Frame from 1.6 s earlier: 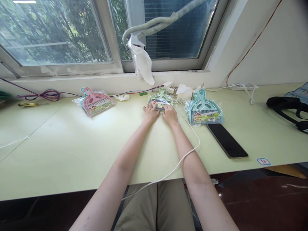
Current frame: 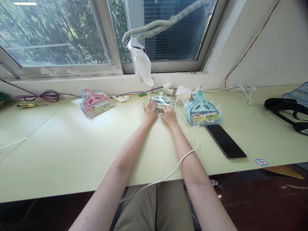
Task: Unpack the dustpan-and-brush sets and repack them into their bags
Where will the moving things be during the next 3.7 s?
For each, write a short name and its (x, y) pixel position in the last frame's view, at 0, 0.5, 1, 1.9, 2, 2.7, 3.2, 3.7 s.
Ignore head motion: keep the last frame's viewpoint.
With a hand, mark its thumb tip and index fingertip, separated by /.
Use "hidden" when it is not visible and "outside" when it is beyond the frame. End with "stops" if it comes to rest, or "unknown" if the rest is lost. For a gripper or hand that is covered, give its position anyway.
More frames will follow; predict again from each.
left hand: (157, 110)/(158, 104) (160, 112)/(161, 108) (159, 112)/(161, 108) (158, 109)/(160, 103) (157, 108)/(159, 103) (157, 104)/(158, 105) (158, 106)/(159, 106) (153, 107)/(155, 107)
right hand: (164, 112)/(161, 111) (164, 113)/(161, 111) (164, 112)/(161, 110) (164, 112)/(162, 106) (164, 112)/(162, 106) (165, 111)/(163, 105) (166, 108)/(165, 105) (166, 107)/(165, 107)

